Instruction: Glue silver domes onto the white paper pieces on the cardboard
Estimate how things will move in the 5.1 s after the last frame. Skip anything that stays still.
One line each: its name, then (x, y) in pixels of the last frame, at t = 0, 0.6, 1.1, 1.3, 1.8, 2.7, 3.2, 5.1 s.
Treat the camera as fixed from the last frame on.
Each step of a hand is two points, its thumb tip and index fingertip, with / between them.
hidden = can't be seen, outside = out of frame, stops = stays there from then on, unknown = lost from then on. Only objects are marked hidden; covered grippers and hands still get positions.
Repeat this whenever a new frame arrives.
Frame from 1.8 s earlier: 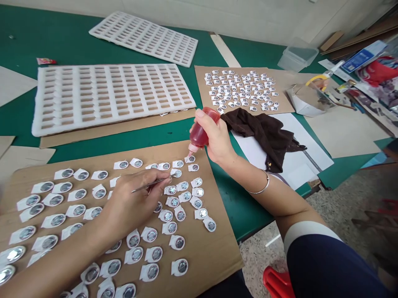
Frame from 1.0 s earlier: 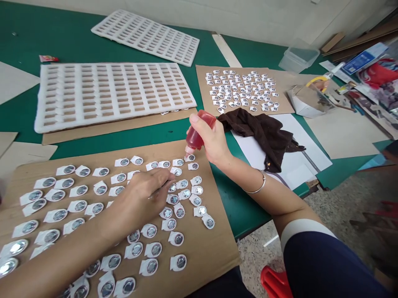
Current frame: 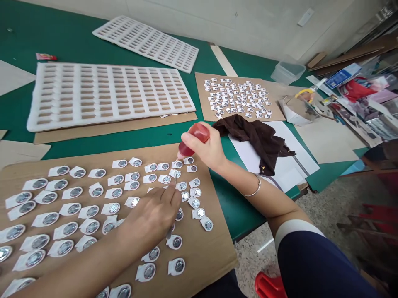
red glue squeeze bottle: (193, 140) (184, 154) (182, 155) (183, 155) (182, 156) (183, 155) stops
right hand: (181, 134)/(189, 140) (163, 162)/(179, 157) (162, 163)/(179, 159) (161, 164)/(178, 159) (161, 163)/(179, 159) (163, 159)/(179, 156) (164, 157)/(180, 155) (166, 158)/(182, 153)

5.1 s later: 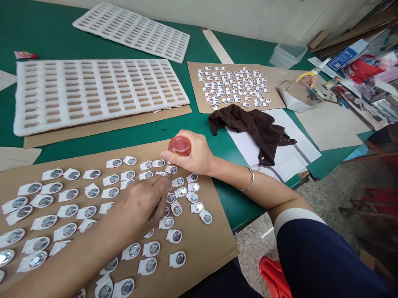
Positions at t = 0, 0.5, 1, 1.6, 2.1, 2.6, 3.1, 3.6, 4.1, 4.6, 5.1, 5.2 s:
red glue squeeze bottle: (178, 149) (177, 151) (202, 151) (197, 161) (195, 161) (195, 165) (194, 167) (193, 167) stops
metal tweezers: (162, 197) (149, 188) (147, 172) (145, 173) stops
left hand: (162, 191)/(171, 193) (161, 180)/(160, 191) (165, 172)/(162, 177) (164, 174)/(160, 176) stops
right hand: (157, 155)/(175, 149) (155, 160)/(172, 152) (182, 156)/(193, 147) (181, 165)/(190, 158) (180, 165)/(189, 159) (178, 170)/(187, 162) (176, 173)/(186, 164) (176, 173)/(185, 165) (177, 172)/(185, 164) (176, 173)/(184, 164) stops

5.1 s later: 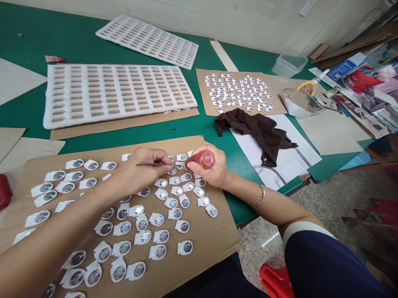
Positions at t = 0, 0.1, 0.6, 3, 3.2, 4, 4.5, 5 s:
metal tweezers: (155, 165) (156, 165) (155, 164) hidden hidden (193, 211) stops
right hand: (187, 165)/(194, 158) (186, 165)/(194, 158) (193, 154)/(200, 151) (179, 170)/(189, 160) (179, 170)/(189, 160) (179, 168)/(190, 159) (180, 164)/(191, 157) (183, 164)/(194, 156)

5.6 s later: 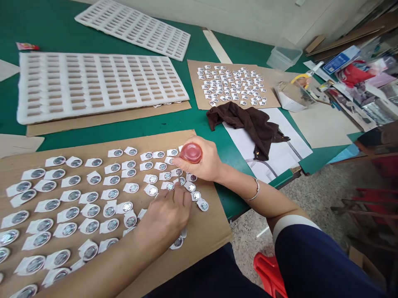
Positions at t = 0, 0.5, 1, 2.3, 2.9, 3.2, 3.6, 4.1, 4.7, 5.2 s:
red glue squeeze bottle: (190, 154) (196, 153) (190, 157) (193, 157) (207, 157) (203, 165) (200, 166) (200, 165) (201, 165) (203, 163)
metal tweezers: (182, 207) (182, 208) (182, 208) (180, 206) (156, 169) stops
left hand: (176, 198)/(184, 194) (176, 198)/(184, 191) (177, 199)/(184, 191) (171, 200)/(182, 198) (173, 172)/(168, 176) stops
right hand: (171, 163)/(183, 153) (177, 157)/(189, 151) (172, 164)/(184, 156) (174, 166)/(186, 156) (192, 164)/(199, 147) (188, 173)/(194, 162) (184, 175)/(191, 163) (184, 175)/(191, 164) (185, 174)/(191, 163) (187, 171)/(194, 162)

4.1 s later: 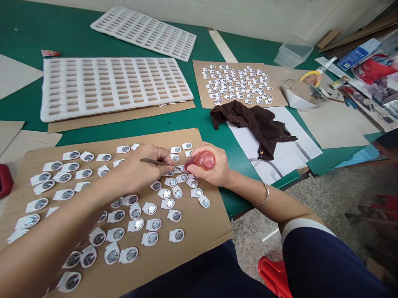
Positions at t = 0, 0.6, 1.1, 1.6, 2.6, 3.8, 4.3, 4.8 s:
red glue squeeze bottle: (201, 161) (202, 161) (204, 159) (204, 159) (205, 157) (204, 157) (204, 159) (219, 139)
metal tweezers: (158, 163) (157, 163) (157, 164) (157, 164) (156, 164) (156, 164) (156, 164) (141, 175)
left hand: (175, 168)/(170, 171) (175, 167)/(170, 171) (175, 168)/(170, 171) (174, 168)/(170, 171) (175, 168)/(169, 172) (173, 168)/(170, 171) (175, 167)/(170, 171) (166, 171)/(163, 173)
right hand: (185, 170)/(192, 160) (186, 169)/(192, 159) (188, 166)/(195, 159) (188, 166)/(195, 158) (190, 163)/(197, 157) (189, 162)/(197, 156) (188, 166)/(196, 157) (220, 126)/(216, 133)

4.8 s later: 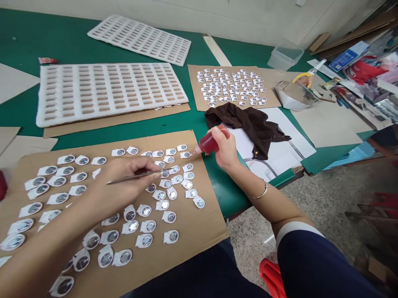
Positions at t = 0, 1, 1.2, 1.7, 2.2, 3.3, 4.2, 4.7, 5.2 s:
red glue squeeze bottle: (211, 140) (213, 139) (213, 138) (214, 139) (214, 138) (187, 153) (179, 163) stops
metal tweezers: (134, 177) (148, 208) (147, 205) (152, 199) (155, 199) (181, 210) (183, 215) stops
left hand: (159, 173)/(157, 175) (168, 196)/(167, 195) (165, 194)/(163, 193) (170, 189)/(168, 189) (171, 188)/(169, 188) (171, 206)/(182, 204) (178, 204)/(184, 197) stops
right hand: (212, 128)/(209, 135) (221, 119)/(212, 132) (221, 119)/(211, 131) (221, 119)/(213, 129) (223, 119)/(212, 129) (167, 157)/(181, 150) (160, 173)/(173, 163) stops

